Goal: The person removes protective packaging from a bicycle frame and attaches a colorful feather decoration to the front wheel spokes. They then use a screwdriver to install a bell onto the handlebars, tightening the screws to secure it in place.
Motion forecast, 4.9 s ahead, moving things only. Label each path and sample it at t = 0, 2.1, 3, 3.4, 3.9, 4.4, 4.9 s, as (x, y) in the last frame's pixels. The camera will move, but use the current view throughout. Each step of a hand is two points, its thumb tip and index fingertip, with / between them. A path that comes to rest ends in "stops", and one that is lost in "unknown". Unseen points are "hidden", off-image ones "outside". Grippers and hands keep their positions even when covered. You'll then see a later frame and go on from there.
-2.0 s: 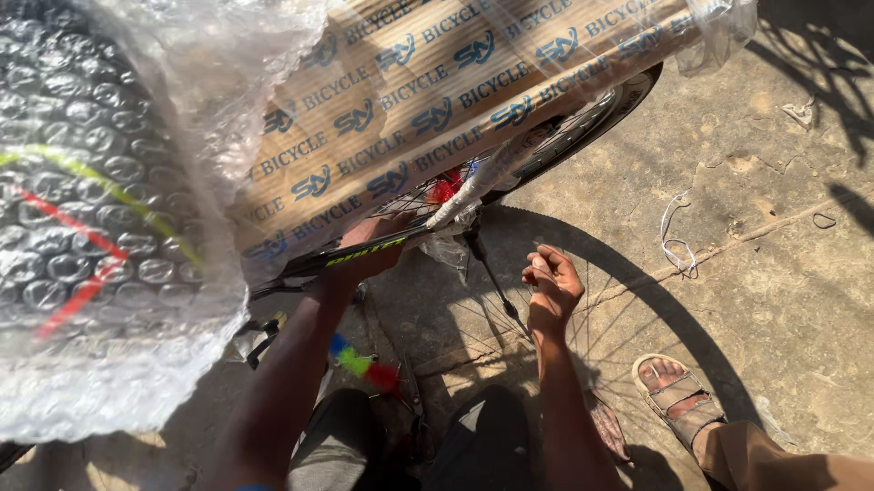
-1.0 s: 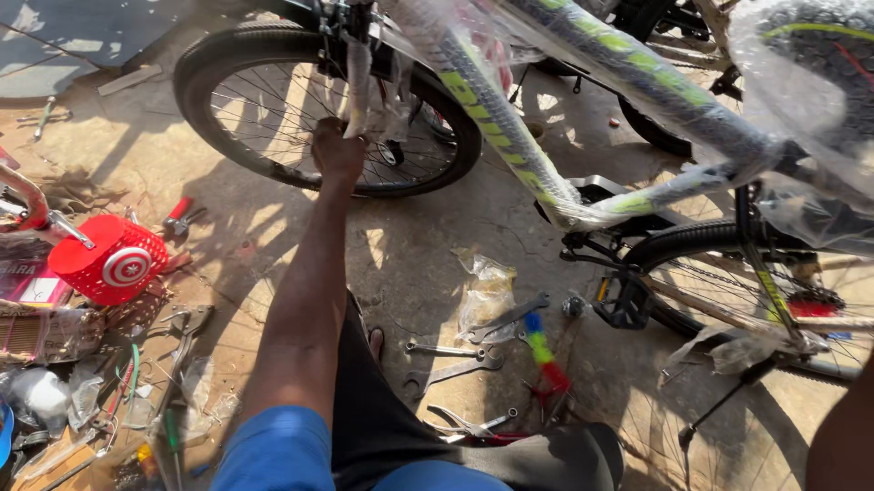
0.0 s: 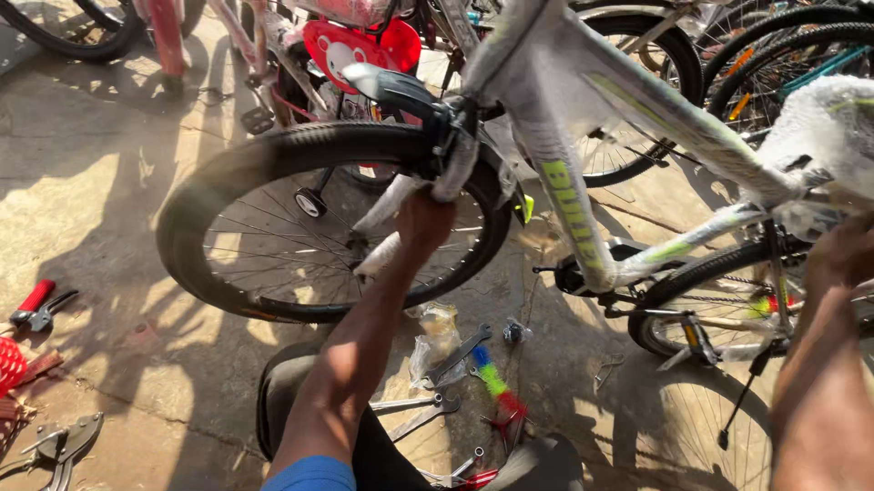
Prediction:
grey and green wrapped bicycle: (601, 191) (548, 266) (562, 259) stops
multicolored feather decoration: (494, 382) (494, 382) (462, 396) (450, 334) (467, 350) (442, 331) (517, 346)
left hand: (450, 203)/(438, 194) (453, 188)/(435, 138) (396, 336)/(390, 327) (409, 316)/(412, 312) (403, 298)/(412, 299) (422, 312)/(434, 294) (423, 274)/(425, 250)
right hand: (779, 214)/(787, 201) (755, 422)/(761, 417) (444, 395)/(443, 395) (433, 343)/(434, 335) (483, 360)/(488, 354) (463, 337)/(458, 336) (527, 375)/(537, 362)

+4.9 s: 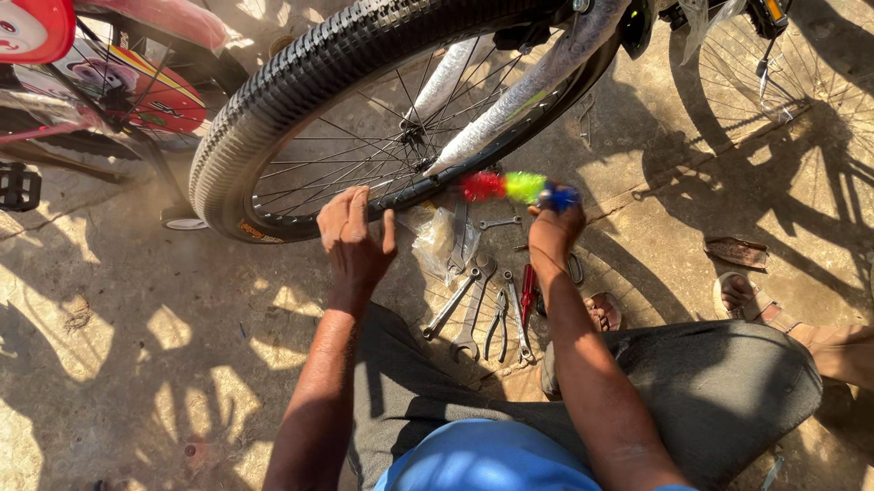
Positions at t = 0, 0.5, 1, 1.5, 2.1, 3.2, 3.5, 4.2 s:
multicolored feather decoration: (522, 188) (488, 139) (429, 134) (414, 136) (407, 143) (413, 151) stops
left hand: (387, 214)/(366, 189) (388, 166)/(372, 175) (389, 170)/(401, 157) (389, 177)/(414, 150) (390, 179)/(419, 171) (390, 177)/(425, 140) (411, 175)/(432, 141) (400, 174)/(430, 139)
right hand: (549, 206)/(550, 186) (507, 149)/(510, 137) (468, 140)/(466, 130) (451, 150)/(447, 140) (453, 152)/(446, 145) (456, 150)/(451, 145) (457, 139)/(447, 137) (472, 138)/(460, 138)

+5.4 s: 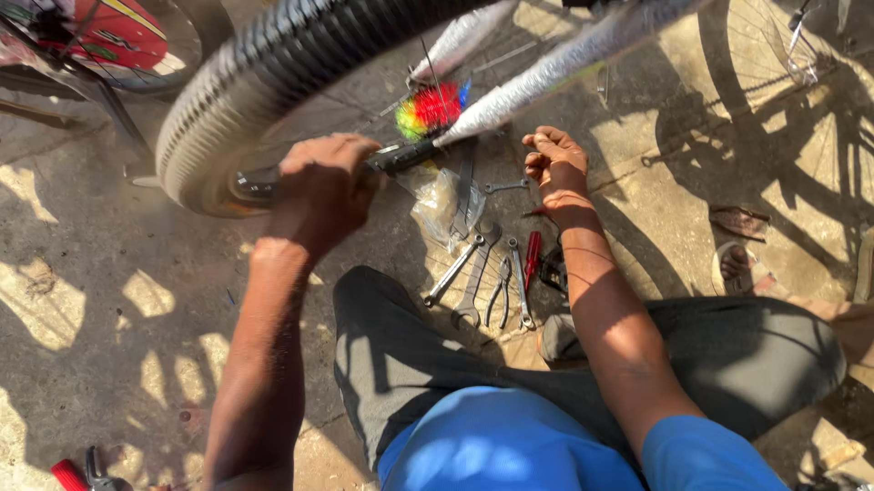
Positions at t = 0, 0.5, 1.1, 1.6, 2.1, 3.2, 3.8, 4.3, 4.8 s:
grey and green wrapped bicycle: (519, 61) (460, 109) (459, 100) outside stops
plastic-wrapped bicycle bell: hidden (516, 145) (516, 145) (516, 145) (516, 145) hidden (458, 368) outside hidden
black bicycle pedal: (553, 270) (553, 270) (569, 254) (566, 173) (565, 158) stops
silver ring spanner: (520, 284) (520, 284) (523, 245) (528, 203) stops
left hand: (376, 174)/(365, 151) (282, 101)/(276, 103) (304, 130)/(274, 118) (483, 244)/(466, 226) (473, 228)/(460, 217) (511, 295)/(489, 280) (423, 331)/(440, 317) (336, 458)/(356, 442) unknown
right hand: (541, 138)/(539, 135) (520, 312)/(534, 311) (551, 266)/(568, 267) (546, 186)/(567, 174) (483, 232)/(486, 211) (490, 134)/(497, 117) (467, 349)/(453, 314) outside/(505, 426) unknown

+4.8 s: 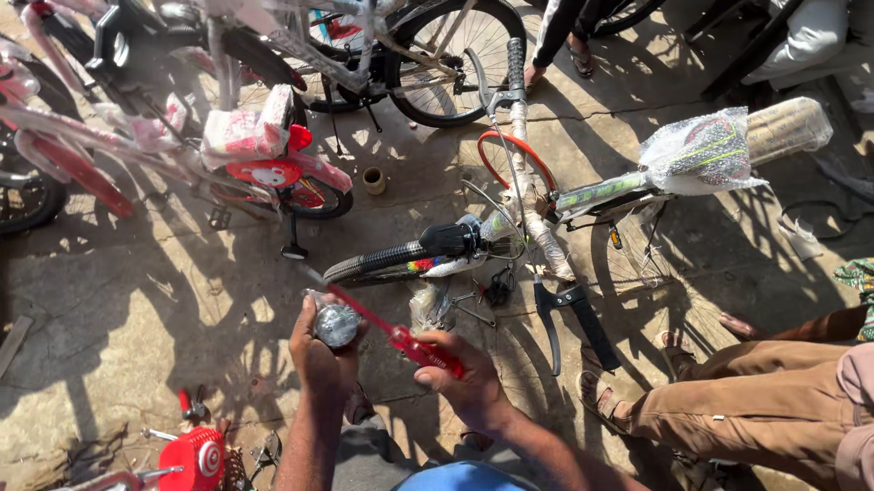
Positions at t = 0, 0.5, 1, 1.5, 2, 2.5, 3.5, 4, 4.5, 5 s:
grey and green wrapped bicycle: (574, 211) (574, 211) (547, 177) (549, 153) (541, 105) (541, 105) (586, 115) (589, 123) (590, 129) (600, 134)
red screwdriver: (403, 338) (344, 242) (405, 102) (526, 60) (516, 36) (476, 114) (594, 114) (582, 134) (585, 136) (585, 98)
plastic-wrapped bicycle bell: (335, 325) (326, 181) (407, 30) outside outside (448, 8) (610, 29) (602, 59) (601, 53) (619, 29)
left hand: (302, 305)/(327, 301) (363, 212)/(368, 206) (442, 64)/(433, 51) (568, 31)/(561, 21) (547, 39)/(543, 32) (433, 90)/(461, 103) (517, 88)/(513, 113) (548, 112)/(546, 116) (513, 115)/(523, 111) (510, 138)/(511, 135)
right hand: (425, 380)/(424, 340) (341, 308)/(355, 283) (541, 108)/(550, 106) (542, 125)/(540, 123) (497, 87)/(537, 85) (434, 144)/(455, 158) (553, 124)/(577, 150) (559, 126)/(576, 160) (570, 111)/(577, 150) (570, 107)/(568, 157)

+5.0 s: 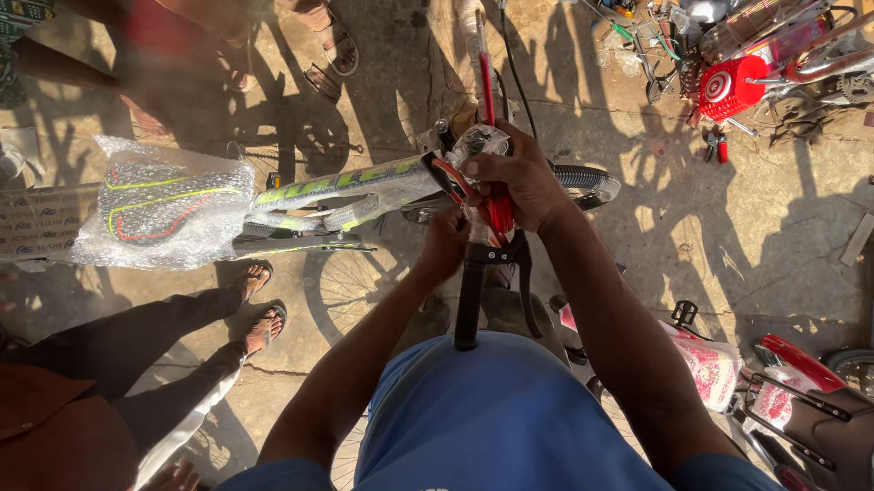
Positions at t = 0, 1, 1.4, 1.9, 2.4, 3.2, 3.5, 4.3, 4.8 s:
grey and green wrapped bicycle: (376, 188) (387, 190) (408, 188) (381, 188) (392, 191) (385, 190) (397, 183) (394, 185) (385, 190)
red screwdriver: (492, 130) (611, 164) (608, 184) (568, 181) (567, 182) (563, 184) (569, 189) (604, 187) (553, 200)
plastic-wrapped bicycle bell: (479, 147) (601, 188) (605, 211) (561, 209) (565, 208) (558, 212) (560, 213) (594, 212) (552, 214)
orange cable lock: (448, 180) (461, 126) stops
left hand: (480, 224)/(477, 229) (471, 127)/(440, 118) (482, 214)/(479, 223) (449, 195)/(446, 204) (465, 211)/(472, 223) (484, 213)/(501, 208) (490, 222)/(499, 225) (469, 206)/(485, 217) (498, 219)/(513, 220)
right hand: (469, 169)/(471, 126) (616, 192)/(590, 183) (623, 217)/(580, 201) (582, 220)/(541, 198) (585, 214)/(541, 200) (578, 214)/(538, 195) (581, 217)/(541, 203) (614, 218)/(573, 204) (567, 220)/(517, 202)

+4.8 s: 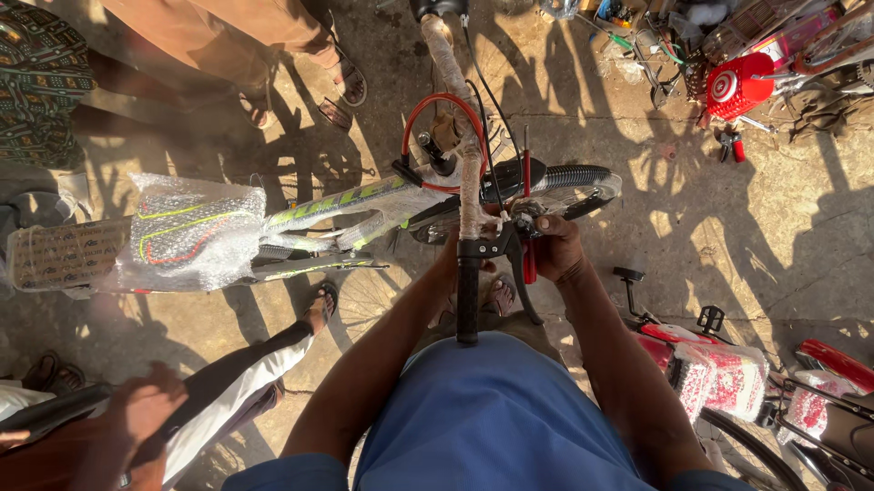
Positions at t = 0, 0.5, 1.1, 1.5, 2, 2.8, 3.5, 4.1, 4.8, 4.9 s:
grey and green wrapped bicycle: (376, 207) (377, 208) (384, 209) (366, 210) (366, 210) (373, 200) (365, 180) (389, 191) (349, 186) (349, 184)
red screwdriver: (527, 205) (528, 200) (527, 185) (541, 193) (534, 196) (534, 195) (593, 240) (624, 242) (563, 209) (539, 206)
plastic-wrapped bicycle bell: (527, 218) (529, 217) (524, 211) (539, 217) (538, 221) (536, 217) (568, 261) (600, 260) (541, 247) (523, 239)
left hand: (484, 229)/(499, 228) (472, 223)/(472, 212) (445, 206)/(452, 217) (431, 175)/(449, 176) (427, 187)/(423, 194) (471, 214)/(486, 217) (463, 224)/(473, 222) (487, 229)/(493, 227) (443, 195)/(466, 188) (441, 190)/(464, 181)
right hand: (540, 222)/(496, 209) (547, 219)/(515, 208) (542, 212)/(510, 200) (558, 218)/(516, 197) (560, 220)/(515, 210) (555, 223)/(514, 209) (553, 277)/(561, 247) (586, 271)/(596, 240) (510, 275)/(538, 226) (493, 267)/(521, 215)

